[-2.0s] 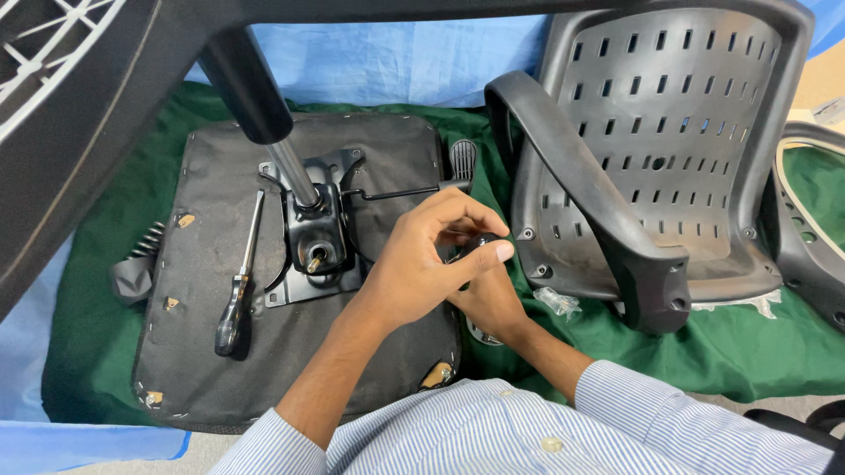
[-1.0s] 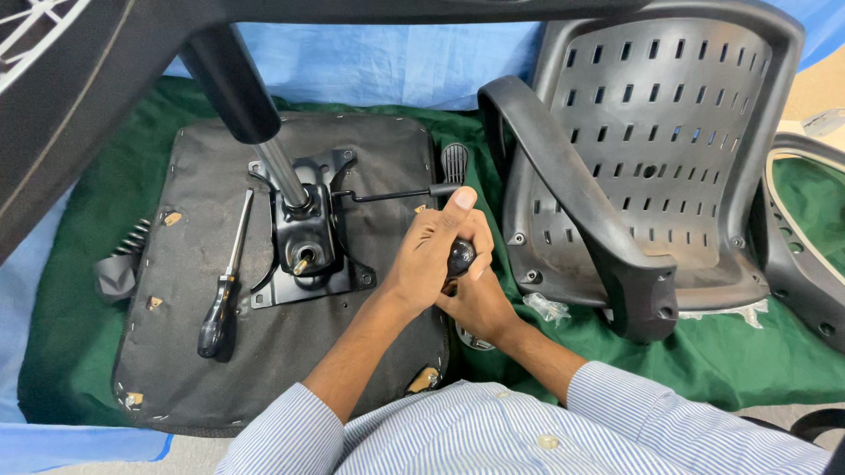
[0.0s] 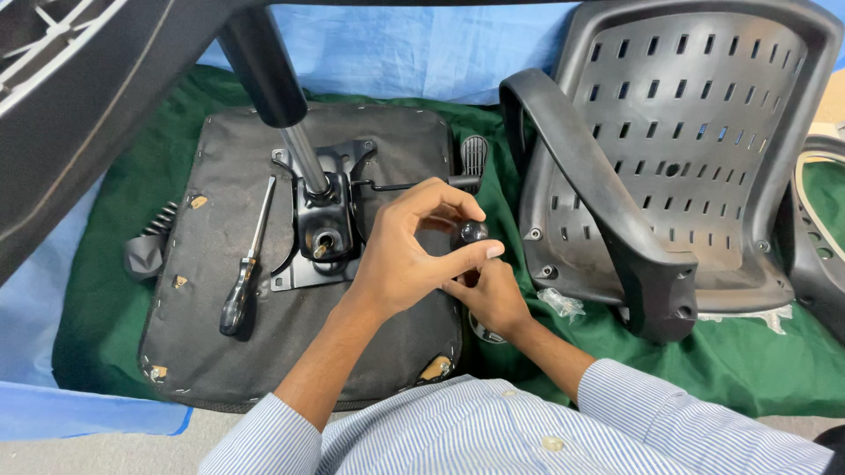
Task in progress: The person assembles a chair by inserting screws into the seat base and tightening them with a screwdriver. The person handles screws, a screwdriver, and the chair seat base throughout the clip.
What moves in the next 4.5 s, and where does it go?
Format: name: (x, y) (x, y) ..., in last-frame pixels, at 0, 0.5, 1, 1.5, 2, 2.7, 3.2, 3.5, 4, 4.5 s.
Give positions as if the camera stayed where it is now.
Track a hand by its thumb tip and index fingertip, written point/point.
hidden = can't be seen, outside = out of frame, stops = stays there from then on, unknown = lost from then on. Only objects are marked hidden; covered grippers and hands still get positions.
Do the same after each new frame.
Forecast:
black-handled screwdriver with dark shaft: (470, 241) (463, 231) (464, 228) (462, 235) (489, 253) (476, 262) (473, 253) (489, 264) (479, 266) (467, 256)
left hand: (491, 248)/(476, 221) (472, 212)/(486, 226) (497, 210)/(492, 219) (472, 188)/(484, 226) (515, 214)/(512, 245) (480, 181)/(488, 269) (481, 181)/(488, 247) (503, 223)/(510, 229) (433, 286)/(445, 272) (444, 283)/(441, 269)
right hand: (443, 283)/(461, 282) (441, 285)/(446, 279) (441, 285)/(454, 281) (437, 286)/(456, 284) (440, 286)/(466, 297) (442, 284)/(454, 282) (499, 253)/(494, 216) (480, 283)/(484, 261) (513, 280)/(473, 256) (473, 242)/(501, 217)

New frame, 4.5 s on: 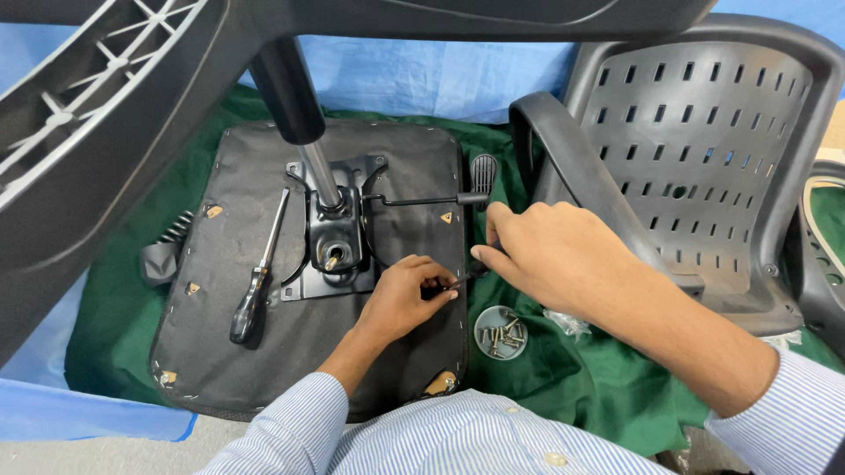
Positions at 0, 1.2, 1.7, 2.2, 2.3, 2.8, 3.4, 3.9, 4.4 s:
black-handled screwdriver with dark shaft: (478, 269) (465, 257) (454, 255) (475, 246) (477, 247) (468, 241) (472, 252) (468, 257) (470, 248)
left hand: (454, 296)/(452, 282) (460, 293)/(457, 275) (460, 291)/(443, 284) (459, 293)/(454, 280) (454, 298)/(456, 283) (459, 298)/(453, 284) (458, 302)/(458, 284) (461, 301)/(457, 284) (455, 284)/(457, 255)
right hand: (484, 256)/(512, 232) (466, 254)/(470, 227) (439, 273)/(417, 257) (468, 247)/(459, 228) (462, 243)/(462, 228) (456, 232)/(448, 213) (449, 246)/(446, 227) (463, 252)/(452, 231) (450, 244)/(458, 231)

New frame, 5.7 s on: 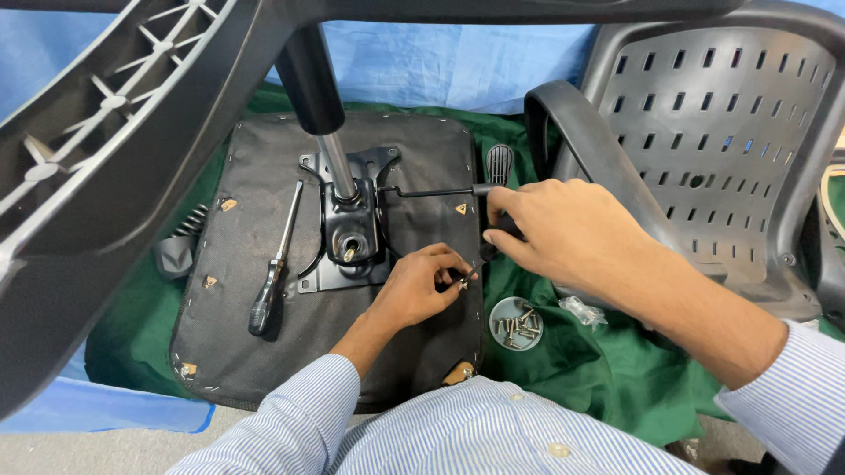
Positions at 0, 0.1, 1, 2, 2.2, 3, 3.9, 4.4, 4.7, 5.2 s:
black-handled screwdriver with dark shaft: (494, 241) (495, 240) (482, 246) (482, 246) (478, 250) (485, 242) (458, 239) (468, 243) (474, 244) (467, 248)
right hand: (496, 241)/(507, 219) (509, 249)/(498, 215) (481, 235)/(503, 212) (487, 264)/(484, 234) (472, 228)/(497, 210) (493, 253)/(482, 230) (442, 257)/(438, 233) (466, 228)/(446, 228) (439, 239)/(449, 248) (457, 230)/(452, 230)

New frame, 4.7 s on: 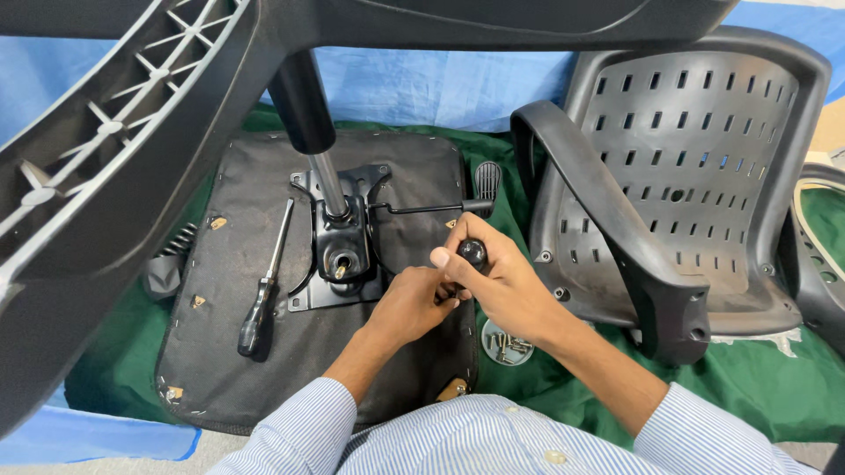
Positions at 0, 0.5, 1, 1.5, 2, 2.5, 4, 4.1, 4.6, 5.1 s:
black-handled screwdriver with dark shaft: (469, 257) (463, 262) (481, 248) (491, 244) (488, 246) (485, 245) (492, 244) (492, 246) (498, 266) (493, 258)
left hand: (456, 301)/(460, 291) (462, 306)/(449, 292) (480, 209)/(492, 205) (520, 235)/(494, 230) (493, 242)/(518, 237) (516, 234)/(513, 227) (518, 249)/(521, 228) (510, 245)/(524, 228) (510, 245)/(520, 259) (497, 185)/(507, 260)
right hand: (435, 253)/(444, 261) (453, 245)/(448, 244) (467, 272)/(463, 228) (464, 291)/(453, 271) (454, 295)/(463, 283) (449, 300)/(449, 277) (455, 303)/(464, 295) (457, 303)/(462, 296) (461, 298)/(472, 294) (498, 280)/(502, 237)

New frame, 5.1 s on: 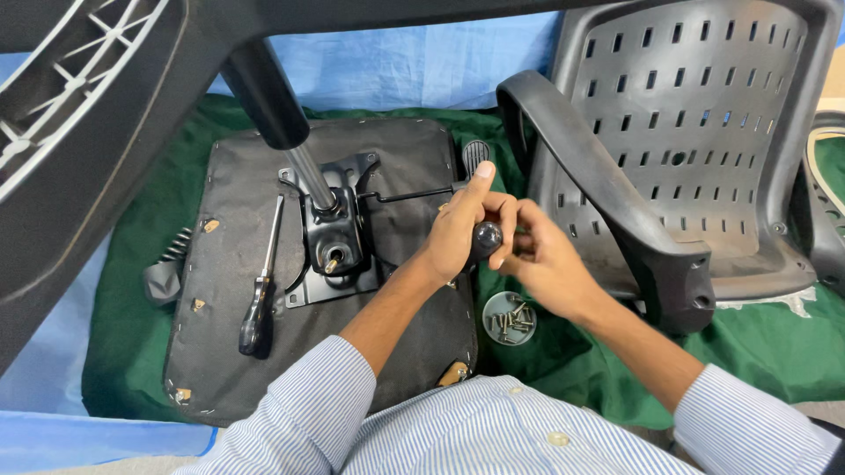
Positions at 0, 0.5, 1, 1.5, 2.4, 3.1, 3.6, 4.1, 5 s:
black-handled screwdriver with dark shaft: (483, 241) (473, 251) (476, 240) (469, 245) (457, 254) (446, 241) (438, 232) (461, 229) (454, 216)
left hand: (480, 166)/(499, 242) (486, 151)/(513, 220) (450, 287)/(459, 276) (458, 287)/(454, 270) (456, 286)/(454, 273) (456, 288)/(452, 269) (455, 288)/(450, 267) (455, 289)/(450, 269) (477, 201)/(480, 198)
right hand: (493, 263)/(494, 219) (488, 257)/(469, 238) (478, 233)/(480, 206) (492, 271)/(473, 246) (450, 244)/(473, 213) (447, 247)/(474, 220) (439, 243)/(436, 223) (486, 229)/(453, 201) (451, 252)/(454, 235)

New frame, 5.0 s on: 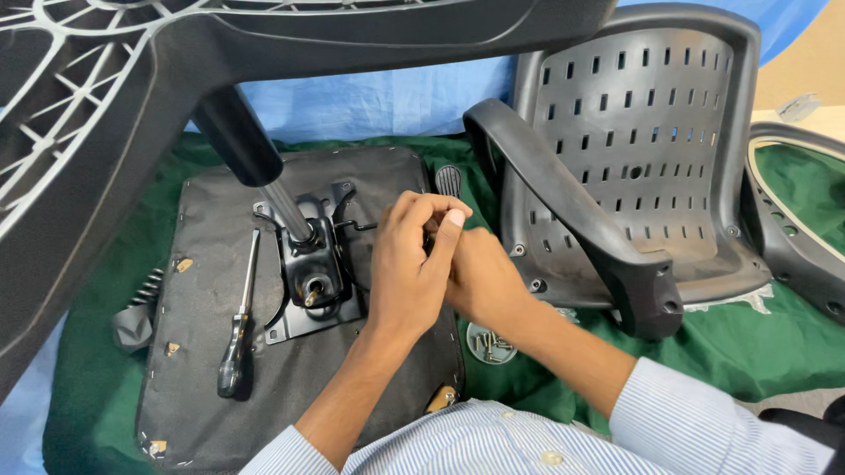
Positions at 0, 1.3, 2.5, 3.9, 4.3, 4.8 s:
black-handled screwdriver with dark shaft: (432, 235) (465, 234) (458, 246) (431, 258) (436, 260) (437, 265)
left hand: (453, 220)/(456, 216) (469, 234)/(491, 216) (475, 231)/(470, 221) (418, 273)/(422, 265) (430, 296)/(430, 283) (425, 295)/(425, 283)
right hand: (431, 270)/(433, 253) (444, 304)/(443, 291) (434, 293)/(453, 288) (456, 267)/(419, 250) (442, 260)/(443, 227) (457, 265)/(445, 244)

